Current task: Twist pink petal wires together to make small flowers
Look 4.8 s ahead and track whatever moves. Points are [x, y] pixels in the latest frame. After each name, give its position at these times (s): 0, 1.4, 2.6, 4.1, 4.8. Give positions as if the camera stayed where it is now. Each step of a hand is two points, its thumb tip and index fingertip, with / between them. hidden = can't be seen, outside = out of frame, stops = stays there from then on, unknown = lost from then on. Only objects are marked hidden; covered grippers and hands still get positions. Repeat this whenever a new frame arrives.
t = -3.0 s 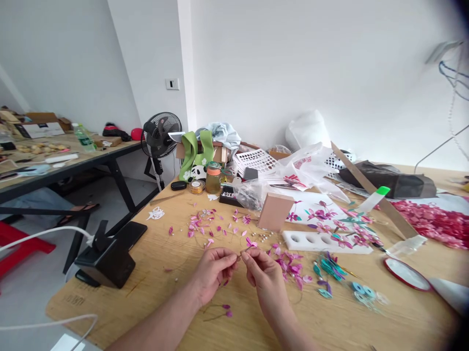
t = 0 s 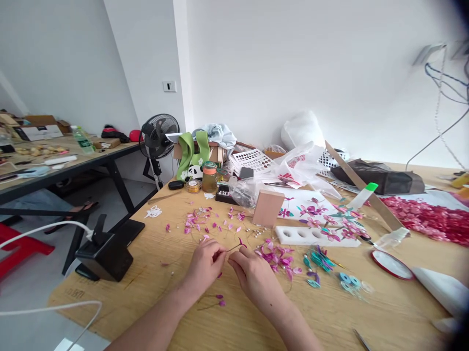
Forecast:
left hand: [226, 252]/[228, 259] [229, 251]/[227, 254] [233, 256]/[236, 256] [224, 262]/[230, 272] [225, 248]/[222, 250]
right hand: [234, 259]/[230, 267] [229, 256]/[228, 265] [235, 252]/[237, 259] [236, 257]/[234, 264] [229, 257]/[226, 263]

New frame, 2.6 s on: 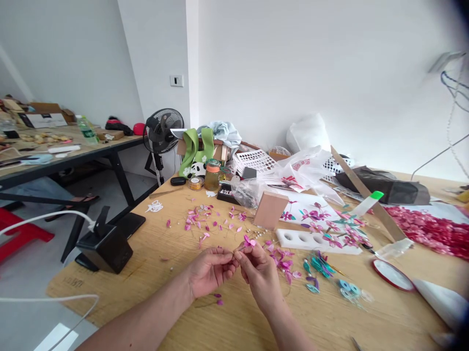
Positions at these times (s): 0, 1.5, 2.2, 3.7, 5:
pink petal flower sprig on wire stem: [236, 252] [228, 257] [225, 248] [232, 250] [233, 248]
left hand: [234, 256]/[237, 256] [224, 261]/[229, 271] [226, 248]/[223, 249] [230, 252]/[227, 254] [231, 248]/[232, 246]
right hand: [236, 252]/[238, 259] [237, 257]/[234, 264] [230, 256]/[226, 262] [231, 253]/[233, 257] [236, 250]/[238, 260]

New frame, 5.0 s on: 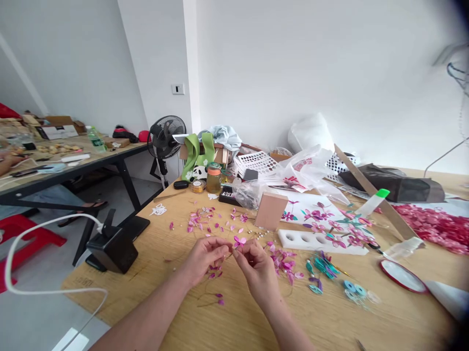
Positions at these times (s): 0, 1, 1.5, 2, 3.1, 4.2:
pink petal flower sprig on wire stem: [232, 248] [230, 249] [231, 250] [231, 250] [233, 257] [234, 255]
left hand: [230, 247]/[232, 246] [229, 248]/[232, 251] [231, 252]/[231, 254] [231, 253]/[232, 253] [234, 257]/[235, 258] [232, 259]/[234, 255]
right hand: [235, 250]/[237, 260] [237, 247]/[240, 258] [240, 249]/[241, 257] [239, 252]/[242, 259] [239, 247]/[240, 252] [242, 246]/[242, 251]

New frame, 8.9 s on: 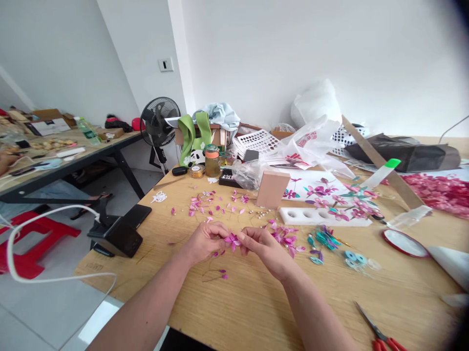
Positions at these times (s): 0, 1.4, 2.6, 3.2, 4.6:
pink petal flower sprig on wire stem: [230, 242] [232, 244] [221, 235] [223, 235] [224, 231]
left hand: [235, 244]/[235, 244] [237, 247]/[237, 249] [226, 226]/[223, 230] [229, 229]/[226, 232] [230, 231]/[228, 233]
right hand: [237, 235]/[242, 251] [236, 236]/[235, 239] [227, 235]/[225, 243] [224, 238]/[224, 248] [229, 234]/[228, 243]

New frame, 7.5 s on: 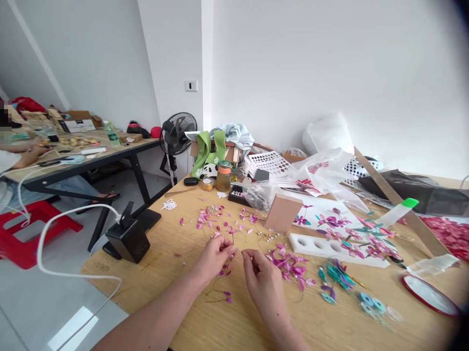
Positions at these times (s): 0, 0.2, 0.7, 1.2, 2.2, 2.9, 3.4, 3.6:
right hand: [245, 254]/[241, 258] [239, 259]/[234, 262] [237, 263]/[230, 263] [237, 262]/[231, 263] [245, 255]/[239, 258] stops

